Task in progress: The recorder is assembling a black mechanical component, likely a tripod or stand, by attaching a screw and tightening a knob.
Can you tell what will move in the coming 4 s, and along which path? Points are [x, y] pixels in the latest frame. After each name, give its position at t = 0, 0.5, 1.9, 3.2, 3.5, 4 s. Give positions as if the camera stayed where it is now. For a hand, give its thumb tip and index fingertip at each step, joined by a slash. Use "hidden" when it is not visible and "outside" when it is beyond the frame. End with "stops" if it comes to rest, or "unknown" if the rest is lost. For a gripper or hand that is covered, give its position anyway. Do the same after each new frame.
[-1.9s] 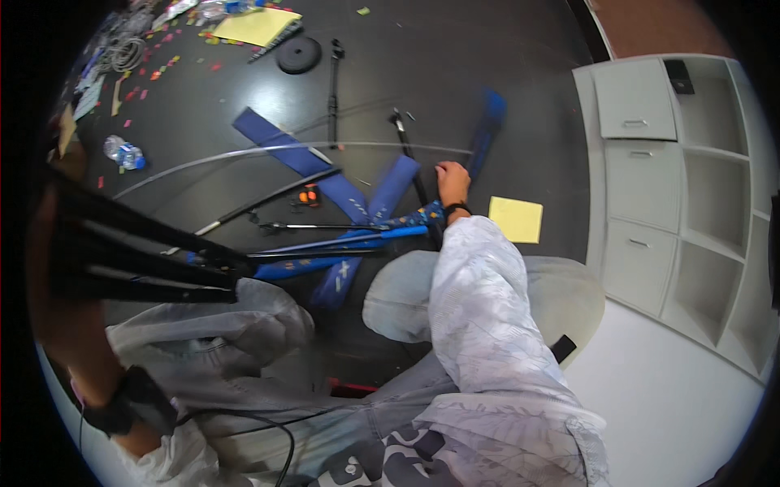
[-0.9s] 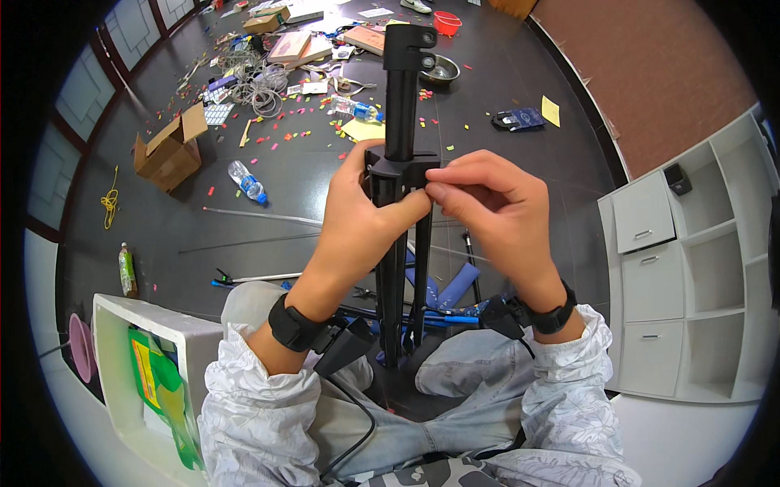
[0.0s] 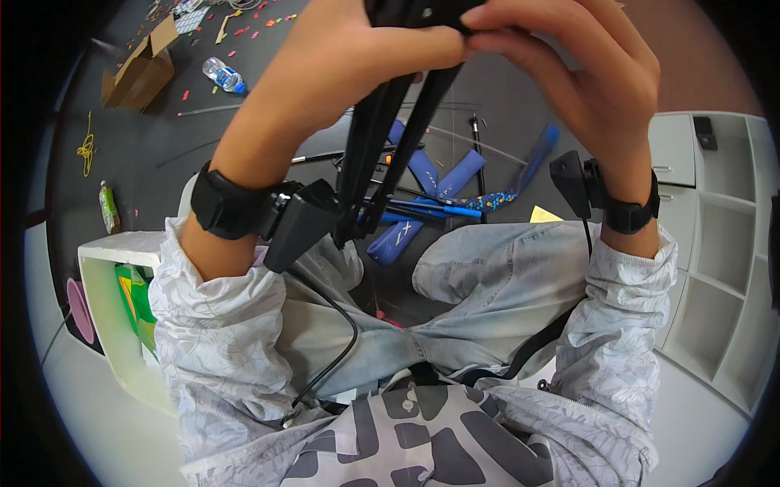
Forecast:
black folding tripod stand: [396, 79] [424, 61] [423, 95] [441, 52] stops
left hand: [476, 47]/outside [484, 61]/[471, 8] [490, 28]/outside [484, 67]/outside [496, 70]/[464, 10] [493, 68]/[461, 16]
right hand: [479, 32]/[494, 5] [492, 60]/[503, 39] [502, 24]/[512, 9] [512, 66]/[524, 48] [515, 68]/[526, 56] [510, 75]/[525, 56]

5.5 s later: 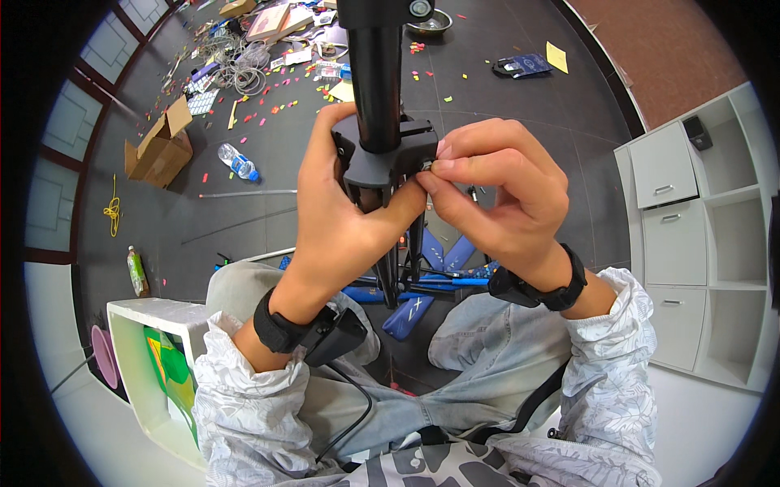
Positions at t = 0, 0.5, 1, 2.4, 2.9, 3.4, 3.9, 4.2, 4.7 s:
black folding tripod stand: [383, 170] [381, 172] [383, 185] [394, 217] [395, 217] [399, 215] [397, 211] [401, 214] [401, 206]
small silver nut: [428, 166] [431, 168] hidden [405, 238] [409, 237] [416, 234] [409, 227] [414, 229] [416, 229]
left hand: [423, 178]/[382, 112] [421, 184]/[373, 111] [414, 199]/[381, 99] [393, 223]/[415, 133] [400, 224]/[420, 136] [399, 222]/[426, 138] [391, 213]/[419, 137] [404, 216]/[419, 134] [405, 212]/[420, 132]
right hand: [428, 180]/[445, 169] [427, 183]/[448, 172] [430, 201]/[444, 109] [460, 194]/[437, 183] [457, 210]/[452, 181] [452, 204]/[441, 178] [477, 161]/[453, 166] [460, 187]/[440, 145] [485, 170]/[457, 165]

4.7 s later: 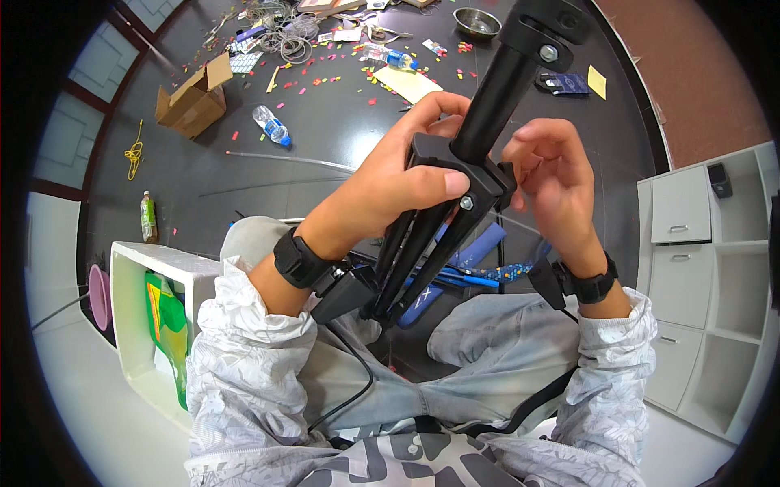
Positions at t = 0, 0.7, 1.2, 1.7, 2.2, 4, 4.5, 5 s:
black folding tripod stand: [457, 180] [461, 157] [465, 159] [456, 157] [453, 155] [446, 161] stops
small silver nut: [467, 203] [444, 146] [447, 150] [439, 147] [436, 145] [437, 157] [431, 159] [440, 154]
left hand: [466, 182]/[481, 119] [442, 79]/[484, 103] [451, 84]/[485, 112] [440, 79]/[473, 105] [440, 84]/[470, 106] [438, 100]/[463, 110] [433, 105]/[466, 115] [437, 101]/[469, 117]
right hand: [537, 163]/[511, 155] [498, 167]/[506, 145] [489, 167]/[504, 149] [482, 170]/[502, 144] [490, 154]/[503, 141] [469, 178]/[488, 157] [471, 183]/[491, 164] [483, 149]/[490, 159]

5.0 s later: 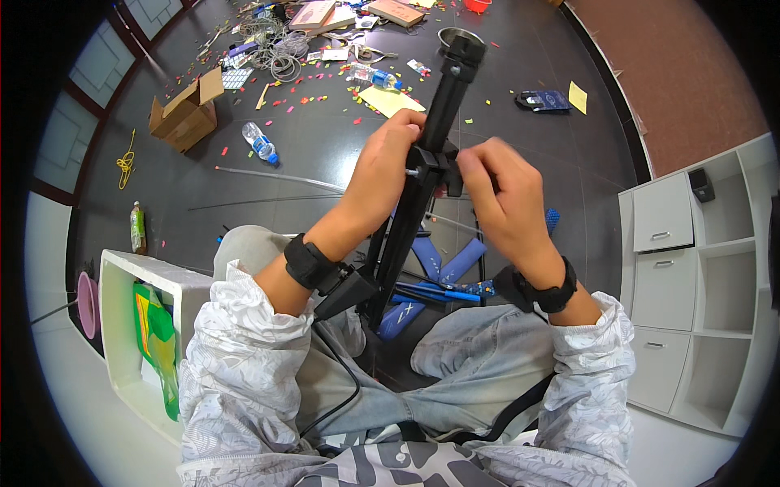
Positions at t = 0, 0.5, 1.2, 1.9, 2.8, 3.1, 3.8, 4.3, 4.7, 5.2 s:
black folding tripod stand: [422, 180] [430, 189] [430, 197] [424, 196] [305, 212] [295, 191] [312, 188] [325, 182] [299, 179] [303, 161]
black knob screw: hidden hidden hidden hidden hidden hidden hidden hidden [350, 244] [358, 214]
left hand: [411, 123]/[441, 137] [420, 135]/[451, 146] [428, 142]/[450, 155] [419, 148]/[441, 125] [348, 105]/[342, 109] [316, 106]/[309, 124] [339, 103]/[326, 137] [353, 101]/[338, 129] [319, 107]/[309, 135] [318, 114]/[316, 135]
right hand: [453, 166]/[461, 176] [451, 186]/[466, 177] [488, 144]/[470, 128] [435, 130]/[426, 120] [394, 255]/[389, 249] [392, 259]/[391, 250] [432, 263]/[436, 258] [413, 267]/[414, 260] [359, 251]/[358, 245] [366, 229]/[366, 222]

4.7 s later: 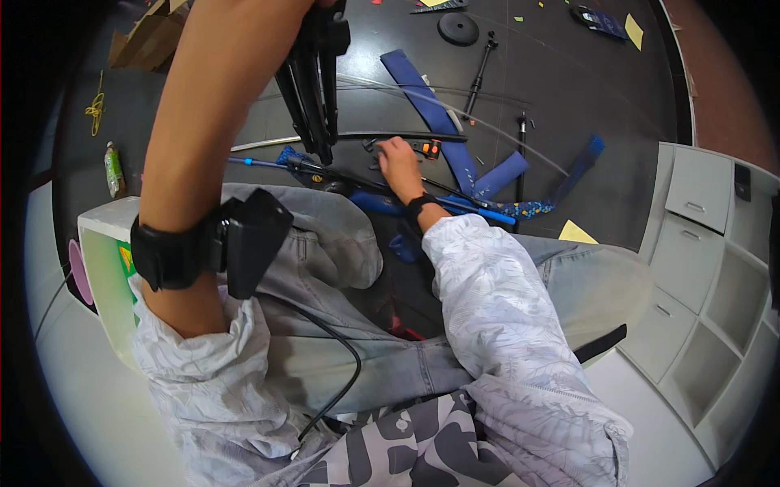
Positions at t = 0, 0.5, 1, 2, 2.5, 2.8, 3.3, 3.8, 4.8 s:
black folding tripod stand: [314, 61] [324, 29] [446, 75] [448, 102] [434, 62] [397, 56] [253, 33] [200, 68] [228, 54]
black knob screw: [370, 145] [397, 115] outside [617, 15] hidden hidden hidden hidden hidden
black and silver pole with green forked tip: [341, 136] [341, 136] [341, 136] [341, 136] [341, 136] [341, 136] [349, 137] [324, 135] [372, 117]
left hand: outside outside outside/[508, 17] [534, 32]/[491, 24] outside outside outside [158, 6]/outside outside
right hand: [382, 154]/[381, 146] [393, 128]/[393, 120] [610, 8]/outside [614, 47]/[604, 7] [465, 119]/[463, 122] [437, 192]/[436, 184] [421, 154]/[418, 141] [400, 131]/[400, 127] [452, 143]/[452, 139]

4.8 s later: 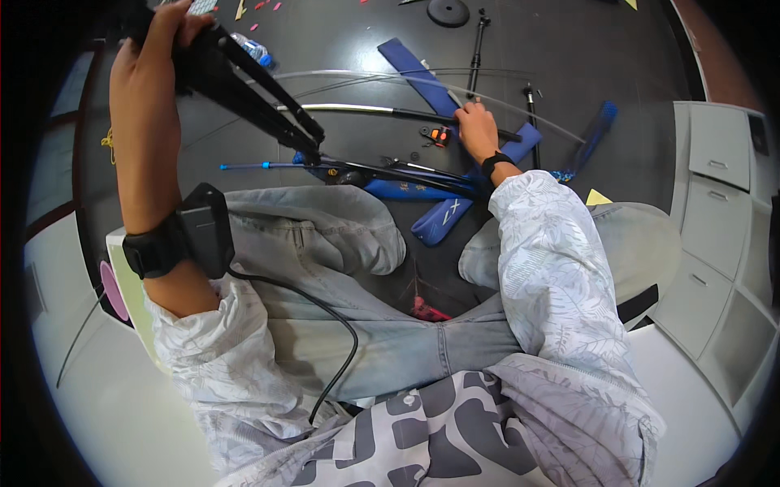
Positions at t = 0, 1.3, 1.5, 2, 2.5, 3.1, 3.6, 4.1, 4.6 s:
black folding tripod stand: [213, 67] [432, 56] [475, 75] [481, 67] [448, 76] [443, 69] [430, 52] [412, 23] [412, 35]
black knob screw: hidden [472, 70] [517, 101] [521, 82] [512, 24] [478, 72] [482, 33] outside outside
left hand: [181, 27]/[194, 3] [466, 55]/[432, 70] [501, 83]/[480, 81] [496, 85]/[478, 79] [486, 36]/[472, 42] [457, 79]/[443, 72] [462, 50]/[448, 44] [456, 7]/[440, 2] outside

